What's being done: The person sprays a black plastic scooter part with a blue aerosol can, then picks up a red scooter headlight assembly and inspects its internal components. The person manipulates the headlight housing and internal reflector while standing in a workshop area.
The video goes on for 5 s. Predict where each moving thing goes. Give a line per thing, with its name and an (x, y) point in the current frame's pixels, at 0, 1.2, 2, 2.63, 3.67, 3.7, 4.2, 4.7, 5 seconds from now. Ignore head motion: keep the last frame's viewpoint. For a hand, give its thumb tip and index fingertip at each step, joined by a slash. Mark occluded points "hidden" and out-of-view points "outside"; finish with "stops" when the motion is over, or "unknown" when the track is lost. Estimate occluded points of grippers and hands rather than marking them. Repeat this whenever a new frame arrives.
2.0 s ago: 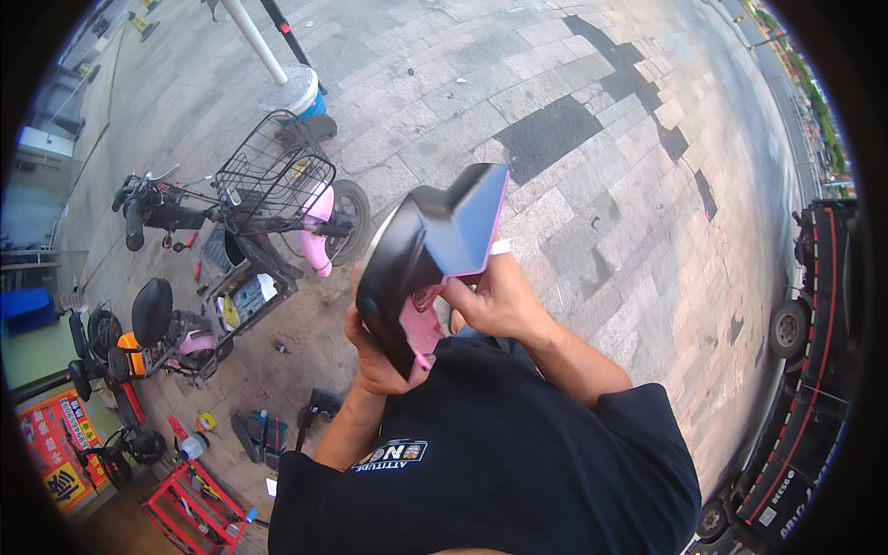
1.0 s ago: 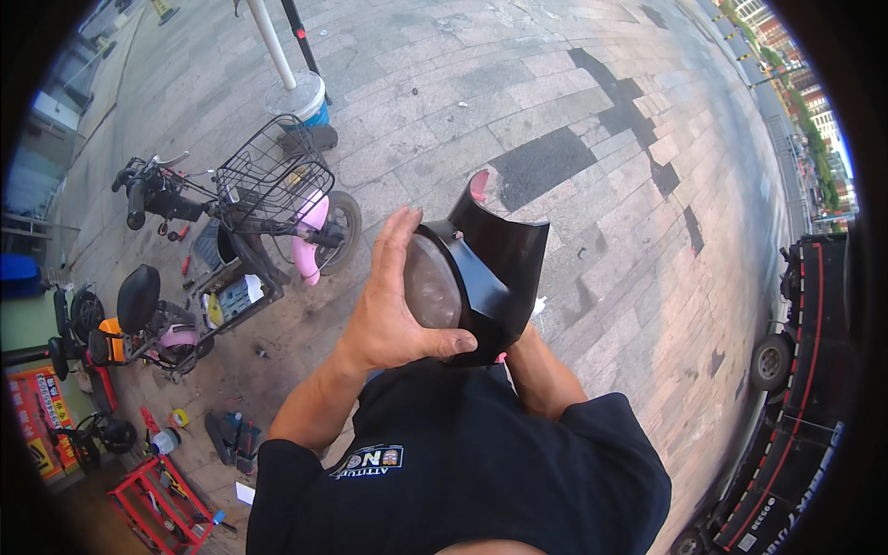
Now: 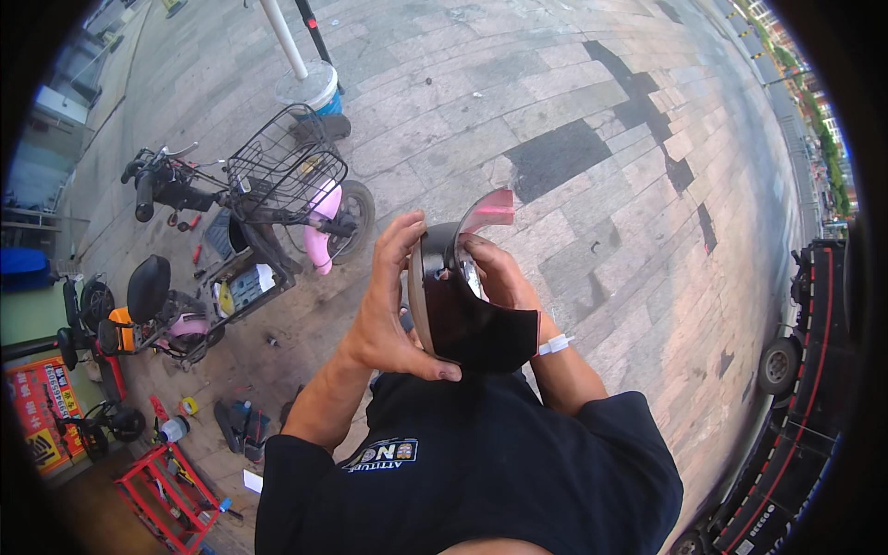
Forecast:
black and pink scooter headlight assembly: (465, 294) (454, 274) (455, 278) (451, 284) (455, 274) (456, 274) (462, 288) (452, 281) (455, 279)
left hand: (451, 380)/(416, 220) (370, 252)/(370, 249) (367, 250)/(373, 250) (366, 258)/(367, 253) (389, 236)/(392, 234) (389, 238)/(392, 235) (379, 268)/(378, 263) (362, 261)/(367, 255) (366, 262)/(368, 256)
right hand: (461, 319)/(458, 242) (479, 318)/(467, 243) (473, 325)/(457, 246) (474, 334)/(454, 252) (471, 318)/(456, 242) (473, 318)/(458, 243) (473, 326)/(460, 261) (469, 323)/(452, 255) (467, 324)/(450, 252)

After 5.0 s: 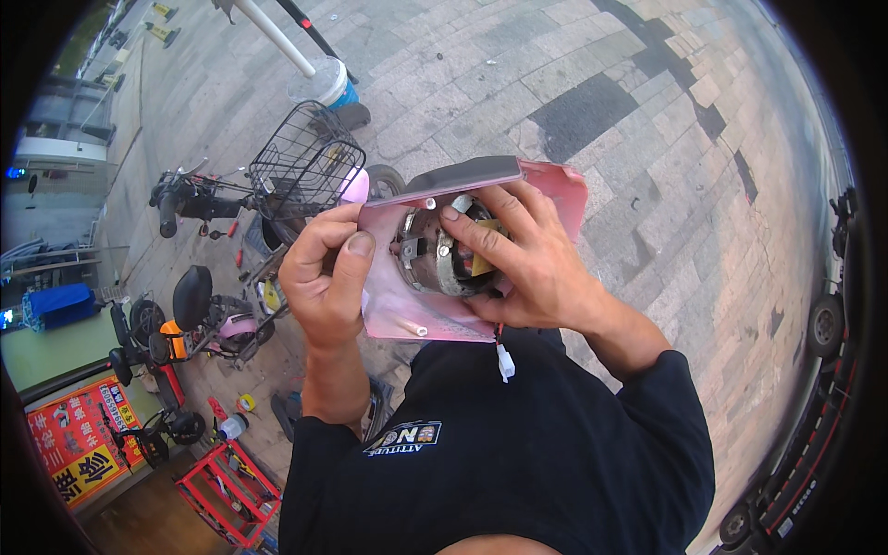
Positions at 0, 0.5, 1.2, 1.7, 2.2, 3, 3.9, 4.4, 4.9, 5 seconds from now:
black and pink scooter headlight assembly: (455, 247) (462, 246) (482, 229) (488, 223) (492, 236) (488, 231) (488, 235) (485, 204) (477, 195) (476, 196)
left hand: (361, 242)/(362, 236) (377, 239)/(376, 232) (469, 310)/(369, 155) (493, 313)/(403, 162) (484, 310)/(417, 171) (483, 303)/(410, 168) (488, 314)/(408, 174) (489, 262)/(404, 161) (479, 276)/(404, 171) (473, 277)/(402, 171)
right hand: (481, 293)/(443, 220) (486, 287)/(452, 217) (481, 212)/(456, 178) (457, 191)/(450, 153) (486, 270)/(461, 184) (501, 264)/(456, 168) (480, 242)/(458, 183) (504, 181)/(462, 168) (501, 185)/(468, 166) (495, 189)/(464, 166)

